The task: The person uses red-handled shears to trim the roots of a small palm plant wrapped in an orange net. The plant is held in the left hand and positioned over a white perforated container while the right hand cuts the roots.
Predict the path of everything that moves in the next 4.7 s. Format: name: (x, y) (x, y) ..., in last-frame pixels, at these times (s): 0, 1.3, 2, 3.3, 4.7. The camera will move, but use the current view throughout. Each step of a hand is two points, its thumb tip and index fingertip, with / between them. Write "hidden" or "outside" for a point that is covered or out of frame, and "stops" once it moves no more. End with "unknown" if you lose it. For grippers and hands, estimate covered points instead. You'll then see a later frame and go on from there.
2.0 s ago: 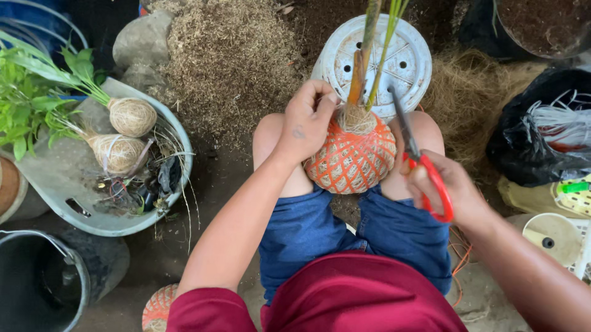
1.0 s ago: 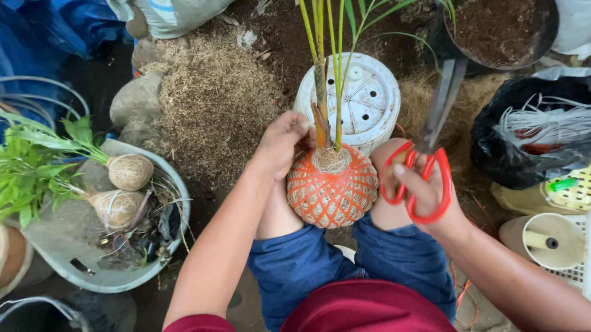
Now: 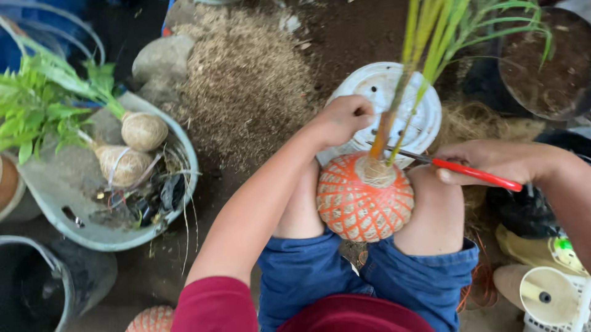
red-handled shears: (437, 162) (458, 165) (448, 179) (445, 179) (458, 176)
left hand: (372, 121)/(369, 120) (388, 166)/(386, 138) (352, 126)/(343, 124) (359, 119)/(362, 118) (345, 126)/(343, 127)
right hand: (437, 180)/(431, 166) (448, 187)/(471, 177) (439, 210)/(458, 189) (431, 208)/(455, 187) (442, 203)/(468, 189)

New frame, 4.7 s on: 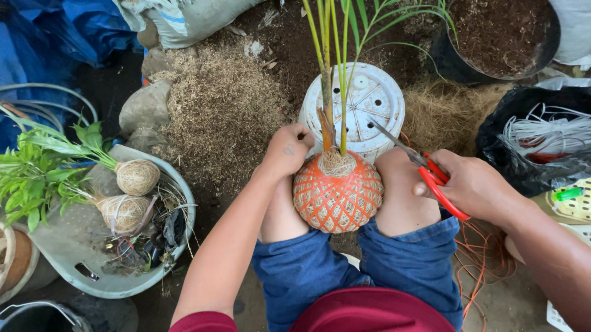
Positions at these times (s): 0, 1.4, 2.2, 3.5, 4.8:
red-handled shears: (420, 161) (375, 176) (424, 192) (414, 161) (365, 114)
left hand: (310, 138)/(310, 139) (329, 121)/(326, 122) (322, 114)/(334, 105) (344, 174)/(338, 150) (350, 175)/(336, 148)
right hand: (409, 190)/(434, 172) (369, 199)/(383, 184) (443, 192)/(420, 231) (413, 183)/(435, 149) (336, 132)/(353, 117)

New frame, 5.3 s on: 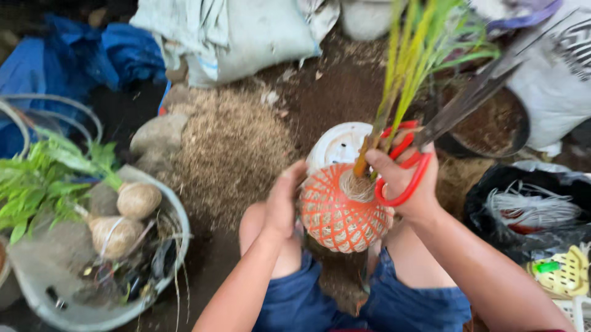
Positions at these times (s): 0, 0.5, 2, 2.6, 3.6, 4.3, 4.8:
red-handled shears: (422, 138) (519, 9) (465, 92) (457, 96) (365, 150) (342, 148) (365, 202)
palm plant with orange-netted root ball: (346, 206) (354, 145) (397, 116) (374, 132) (303, 177) (297, 188) (309, 180)
left hand: (293, 175)/(306, 163) (284, 155)/(339, 132) (333, 150)/(331, 117) (328, 152)/(326, 122) (264, 166)/(268, 149) (298, 162)/(297, 150) (304, 152)/(306, 145)
right hand: (371, 155)/(389, 140) (422, 35)/(429, 13) (463, 92)/(427, 82) (429, 98)/(436, 96) (344, 152)/(356, 156) (327, 158)/(340, 157) (353, 219)/(372, 205)

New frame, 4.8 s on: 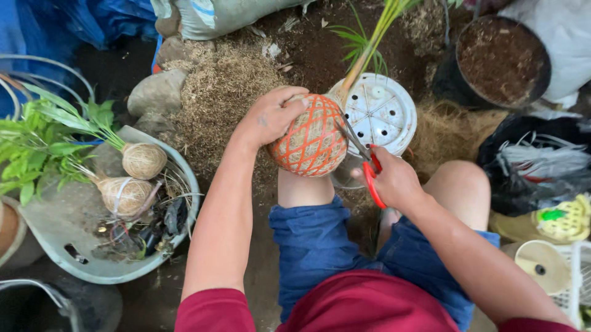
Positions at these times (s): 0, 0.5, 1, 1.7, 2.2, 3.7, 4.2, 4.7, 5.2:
palm plant with orange-netted root ball: (309, 135) (303, 133) (306, 150) (285, 153) (287, 153) (293, 154) (293, 153) (295, 153) (299, 154)
left hand: (304, 104)/(306, 97) (300, 101)/(300, 92) (297, 144)/(300, 112) (294, 151)/(287, 114) (288, 155)/(289, 116) (305, 151)/(300, 116) (305, 151)/(300, 116) (310, 151)/(301, 115) (316, 155)/(307, 118)
right hand: (354, 174)/(374, 160) (352, 168)/(374, 153) (347, 171)/(351, 161) (351, 171)/(363, 150) (351, 174)/(368, 155) (367, 172)/(373, 176) (355, 173)/(371, 158) (360, 175)/(379, 174) (366, 173)/(381, 170)

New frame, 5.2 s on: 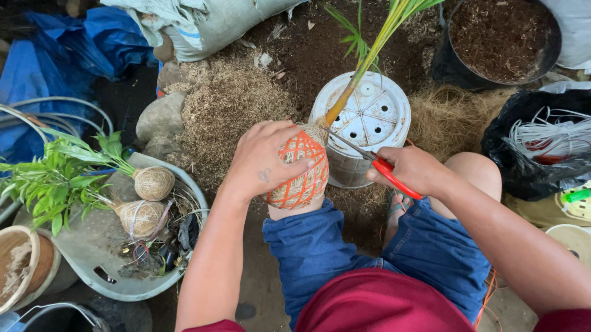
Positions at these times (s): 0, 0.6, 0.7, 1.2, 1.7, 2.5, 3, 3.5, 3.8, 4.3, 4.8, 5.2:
red-handled shears: (373, 159) (373, 161) (371, 162) (363, 158) (361, 156) (369, 155) (370, 112) (383, 104) (380, 110) (364, 115) (370, 193) (369, 191)
palm plant with orange-netted root ball: (291, 167) (292, 168) (293, 167) (294, 166) (295, 168) (298, 168) (300, 180) (329, 157) (282, 154) (280, 176) stops
left hand: (307, 166)/(296, 129) (309, 166)/(298, 130) (310, 166)/(299, 130) (311, 166)/(299, 129) (313, 168)/(293, 125) (318, 171)/(281, 115) (299, 187)/(286, 142) unknown
right hand: (366, 176)/(385, 170) (359, 182)/(388, 168) (358, 184)/(388, 167) (350, 184)/(383, 162) (347, 181)/(381, 161) (352, 166)/(376, 155) (348, 118)/(352, 123) (356, 111)/(360, 119) (355, 111)/(344, 115) (339, 118)/(332, 120) (366, 203)/(366, 203) (363, 202)/(363, 200)

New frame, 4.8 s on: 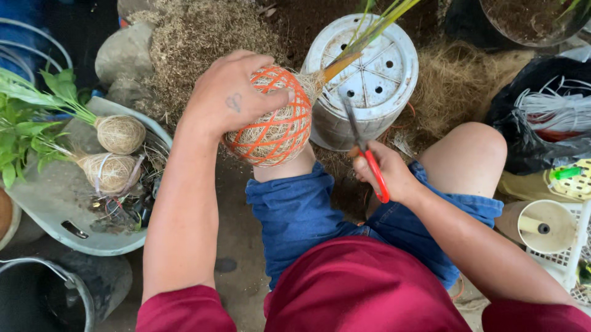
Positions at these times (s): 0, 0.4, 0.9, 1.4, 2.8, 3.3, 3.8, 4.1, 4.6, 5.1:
red-handled shears: (362, 148) (361, 146) (358, 145) (358, 144) (362, 148) (363, 151) (366, 153) (372, 156) (363, 149) (359, 149)
palm plant with orange-netted root ball: (267, 116) (268, 116) (267, 114) (267, 115) (271, 122) (275, 126) (278, 132) (283, 136) stops
left hand: (283, 102)/(265, 62) (281, 99)/(267, 62) (281, 96)/(268, 60) (279, 96)/(268, 63) (285, 108)/(270, 68) (292, 114)/(275, 70) (298, 123)/(281, 76) (311, 132)/(292, 83) (314, 134)/(294, 86) (314, 137)/(295, 90)
right hand: (358, 158)/(356, 158) (354, 157)/(353, 154) (350, 156)/(351, 153) (349, 155)/(359, 154) (354, 159)/(364, 165) (355, 161)/(366, 169) (367, 158)/(365, 176) (365, 163)/(378, 183) (350, 160)/(373, 168) (349, 157)/(364, 167)

